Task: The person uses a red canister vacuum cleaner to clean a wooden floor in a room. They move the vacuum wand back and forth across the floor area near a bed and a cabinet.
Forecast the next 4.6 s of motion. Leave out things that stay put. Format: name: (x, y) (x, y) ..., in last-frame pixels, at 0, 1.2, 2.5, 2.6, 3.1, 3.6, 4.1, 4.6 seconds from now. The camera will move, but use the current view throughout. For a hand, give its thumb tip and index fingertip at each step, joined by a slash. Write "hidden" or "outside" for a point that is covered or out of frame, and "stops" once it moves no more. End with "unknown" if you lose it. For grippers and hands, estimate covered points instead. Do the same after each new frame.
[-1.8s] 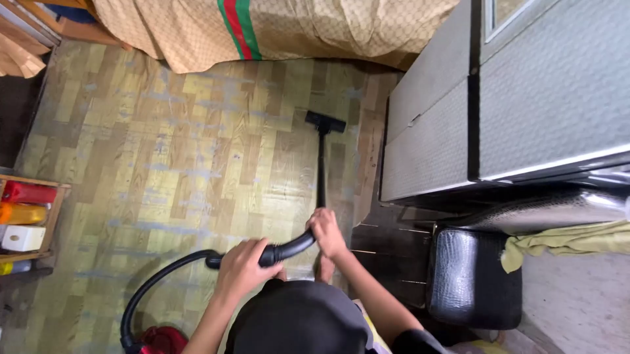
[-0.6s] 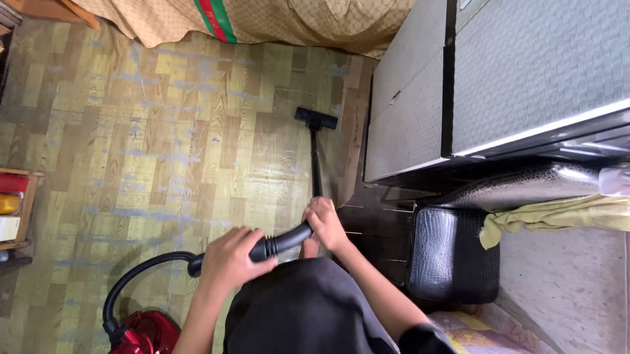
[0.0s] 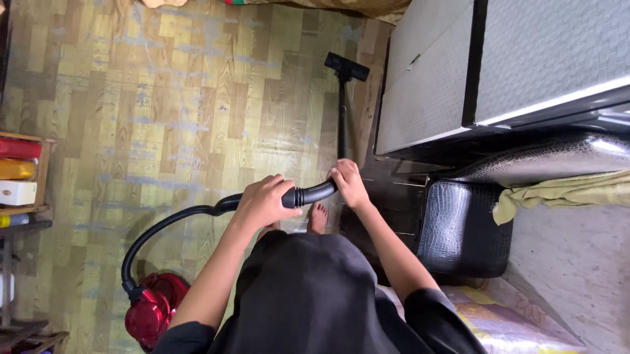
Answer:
black vacuum wand with floor nozzle and hose: (342, 131) (341, 156) (314, 122) (316, 113) (299, 140) (296, 114) (263, 132) (251, 112)
left hand: (302, 211)/(291, 191) (304, 251)/(289, 228) (292, 204)/(277, 184) (296, 191)/(283, 172) (268, 231)/(249, 209) (281, 198)/(264, 181) (242, 227)/(224, 203) (248, 204)/(230, 187)
right hand: (332, 170)/(329, 178) (342, 197)/(329, 211) (325, 154)/(315, 166) (325, 143)/(317, 155) (301, 172)/(291, 187) (307, 147)/(299, 160) (275, 167)/(265, 182) (273, 144)/(267, 159)

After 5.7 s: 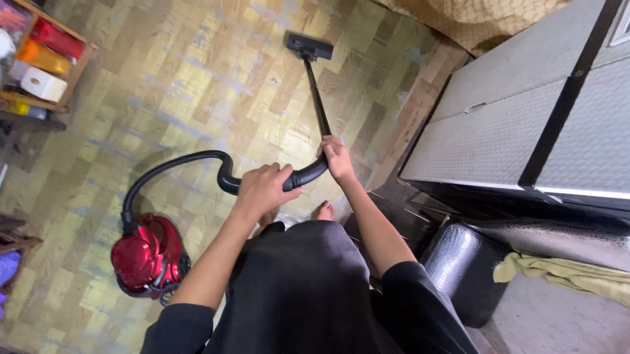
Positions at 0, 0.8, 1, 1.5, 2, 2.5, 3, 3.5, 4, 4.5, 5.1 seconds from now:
black vacuum wand with floor nozzle and hose: (320, 110) (267, 101) (274, 94) (259, 113) (289, 75) (271, 111) (270, 78) (262, 114) (261, 85) (268, 102) (279, 120)
left hand: (302, 189)/(288, 172) (241, 174)/(226, 154) (248, 168)/(237, 151) (215, 201)/(199, 178) (258, 161)/(237, 151) (247, 211)/(223, 201) (268, 162)/(245, 155) (258, 208)/(237, 188) (253, 170)/(229, 162) (255, 191)/(232, 178) (244, 207)/(219, 195)
right hand: (324, 144)/(316, 154) (284, 137)/(276, 143) (289, 128)/(282, 139) (251, 156)/(247, 167) (274, 120)/(278, 129) (264, 167)/(265, 170) (280, 117)/(274, 129) (276, 160)/(268, 172) (272, 130)/(266, 138) (270, 138)/(269, 149) (270, 160)/(268, 170)

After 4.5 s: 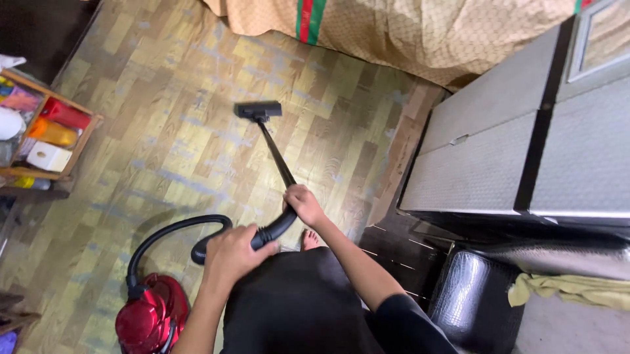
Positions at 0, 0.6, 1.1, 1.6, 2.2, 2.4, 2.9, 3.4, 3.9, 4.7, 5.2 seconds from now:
black vacuum wand with floor nozzle and hose: (281, 162) (293, 179) (307, 156) (297, 188) (288, 192) (286, 196) (314, 140) (295, 186) (299, 186) (314, 193) (334, 181)
left hand: (278, 247)/(254, 237) (269, 265)/(244, 256) (283, 235)/(263, 227) (260, 274)/(238, 267) (244, 283)/(227, 270) (237, 288)/(221, 271) (273, 205)/(259, 197) (242, 267)/(228, 257) (243, 275)/(233, 250) (251, 264)/(236, 236) (272, 240)/(259, 217)
right hand: (284, 193)/(283, 203) (287, 215)/(286, 225) (295, 190)/(293, 203) (292, 227)/(285, 244) (278, 234)/(271, 244) (275, 241)/(268, 255) (302, 170)/(295, 181) (283, 226)/(274, 244) (281, 224)/(278, 234) (280, 252)/(287, 233) (290, 234)/(301, 217)

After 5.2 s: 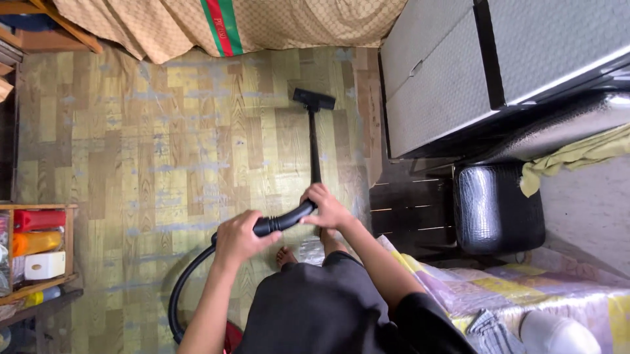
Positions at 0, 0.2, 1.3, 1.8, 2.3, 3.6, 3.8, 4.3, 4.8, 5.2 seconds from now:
black vacuum wand with floor nozzle and hose: (314, 155) (328, 121) (332, 195) (358, 136) (372, 125) (394, 98) (391, 119) (381, 169) (396, 99) (403, 114)
left hand: (282, 236)/(261, 221) (299, 194)/(279, 181) (299, 290)/(279, 269) (329, 214)/(310, 199) (349, 196)/(328, 191) (366, 167)/(349, 162) (364, 193)/(344, 191) (341, 247)/(322, 238) (366, 160)/(349, 154) (373, 180)/(355, 174)
right hand: (297, 223)/(301, 203) (311, 170)/(316, 165) (323, 236)/(323, 251) (345, 172)/(344, 186) (361, 165)/(360, 177) (377, 138)/(377, 151) (375, 163)/(373, 177) (370, 212)/(363, 226) (376, 134)/(378, 144) (385, 151)/(384, 162)

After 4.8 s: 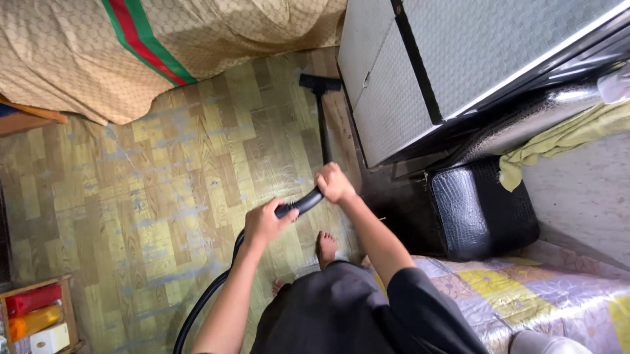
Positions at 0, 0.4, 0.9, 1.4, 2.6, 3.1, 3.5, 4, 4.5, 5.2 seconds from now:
black vacuum wand with floor nozzle and hose: (325, 138) (332, 154) (327, 236) (338, 226) (300, 215) (285, 185) (272, 239) (274, 211) (270, 215) (259, 239)
left hand: (298, 213)/(284, 207) (307, 237)/(291, 229) (294, 335)/(276, 319) (323, 322)/(305, 312) (308, 316)/(280, 304) (285, 271)/(262, 264) (263, 341)/(234, 326) (269, 300)/(249, 290) (261, 313)/(242, 303) (261, 338)/(239, 334)
right hand: (315, 176)/(321, 183) (323, 195)/(327, 204) (316, 278)/(319, 286) (338, 263)/(338, 274) (312, 255)/(314, 270) (289, 219)/(297, 224) (280, 312)/(276, 287) (282, 254)/(285, 254) (274, 280)/(275, 267) (264, 284)/(275, 285)

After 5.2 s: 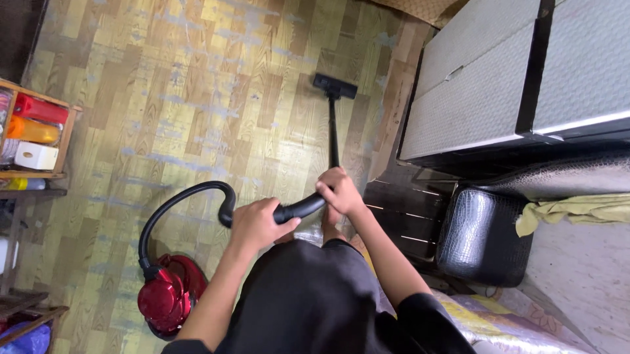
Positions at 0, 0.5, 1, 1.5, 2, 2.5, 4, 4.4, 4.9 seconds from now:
black vacuum wand with floor nozzle and hose: (334, 142) (344, 125) (369, 93) (369, 102) (340, 132) (323, 144) (349, 189) (356, 189) (347, 220)
left hand: (297, 224)/(276, 213) (306, 210)/(285, 200) (347, 168)/(323, 166) (341, 176)/(315, 181) (312, 201)/(286, 206) (291, 213)/(267, 216) (314, 261)/(293, 261) (324, 268)/(306, 271) (321, 308)/(297, 307)
right hand: (315, 184)/(319, 192) (317, 182)/(322, 183) (354, 132)/(358, 144) (348, 152)/(350, 154) (329, 169)/(326, 181) (314, 179)/(308, 192) (331, 226)/(330, 235) (341, 231)/(338, 243) (335, 265)/(329, 275)

